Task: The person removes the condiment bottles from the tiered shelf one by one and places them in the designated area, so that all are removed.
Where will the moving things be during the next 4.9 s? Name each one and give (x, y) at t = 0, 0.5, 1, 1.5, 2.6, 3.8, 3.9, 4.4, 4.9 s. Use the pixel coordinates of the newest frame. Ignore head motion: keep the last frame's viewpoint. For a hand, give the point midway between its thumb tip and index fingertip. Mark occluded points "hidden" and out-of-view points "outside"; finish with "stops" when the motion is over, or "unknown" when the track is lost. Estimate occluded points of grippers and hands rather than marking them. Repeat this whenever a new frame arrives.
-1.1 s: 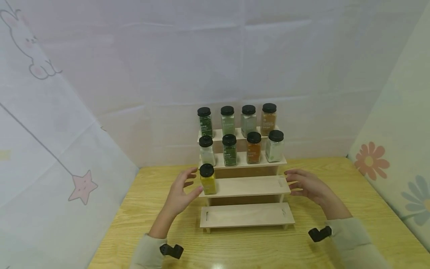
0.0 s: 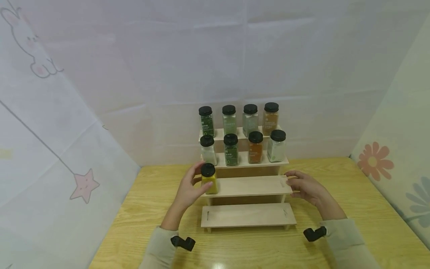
yellow spice bottle with black cap: (210, 179) (209, 179) (206, 181) (185, 183) (182, 188) (187, 190) stops
left hand: (203, 172) (207, 172) (203, 174) (182, 178) (178, 182) (182, 182) (181, 181) (181, 172) (190, 160)

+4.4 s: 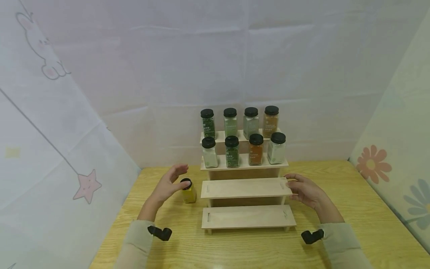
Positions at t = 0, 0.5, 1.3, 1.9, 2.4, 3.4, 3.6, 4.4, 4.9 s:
white spice bottle with black cap: (210, 152) (210, 152) (210, 152) (210, 152) (209, 152) (192, 155) (185, 157) (167, 170) (162, 177)
left hand: (182, 173) (191, 161) (198, 146) (205, 144) (207, 144) (189, 147) (181, 149) (164, 163) (158, 171)

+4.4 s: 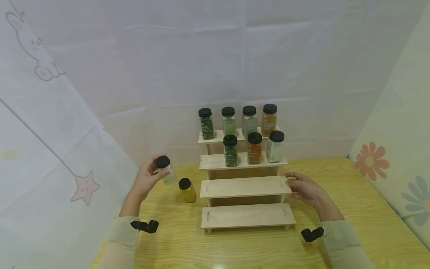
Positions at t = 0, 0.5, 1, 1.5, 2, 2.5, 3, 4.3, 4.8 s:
white spice bottle with black cap: (166, 170) (160, 177) (163, 185) (167, 188) (166, 189) stops
left hand: (162, 163) (156, 171) (159, 179) (163, 183) (164, 185) (165, 186) (161, 175) (198, 153) (210, 149)

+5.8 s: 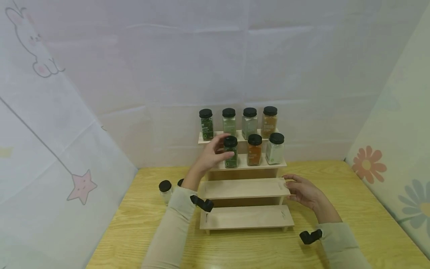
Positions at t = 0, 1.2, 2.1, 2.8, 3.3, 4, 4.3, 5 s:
green herb bottle with black cap: (231, 152) (227, 152) (200, 161) (185, 172) (172, 175) (157, 178) (151, 179) (147, 184)
left hand: (226, 144) (226, 144) (198, 152) (182, 163) (168, 167) (151, 170) (145, 171) (140, 177)

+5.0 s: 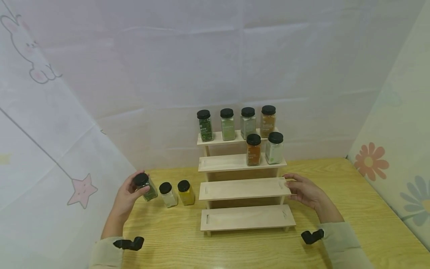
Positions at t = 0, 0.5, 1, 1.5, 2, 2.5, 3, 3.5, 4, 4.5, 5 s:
green herb bottle with black cap: (146, 187) (145, 191) (147, 194) (149, 196) stops
left hand: (140, 179) (141, 183) (144, 187) (146, 188) (148, 190) (145, 184) (157, 167) (185, 159) (208, 156) (223, 152) (236, 147)

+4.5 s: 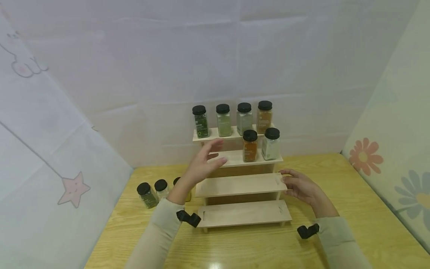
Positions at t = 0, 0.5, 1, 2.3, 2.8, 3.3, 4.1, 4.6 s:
red-orange spice bottle with black cap: (250, 146) (250, 146) (250, 146) (246, 146) (233, 149) (214, 158) (180, 171) (165, 178)
left hand: (219, 148) (233, 144) (241, 141) (245, 138) (231, 141) (211, 149) (177, 164) (161, 170)

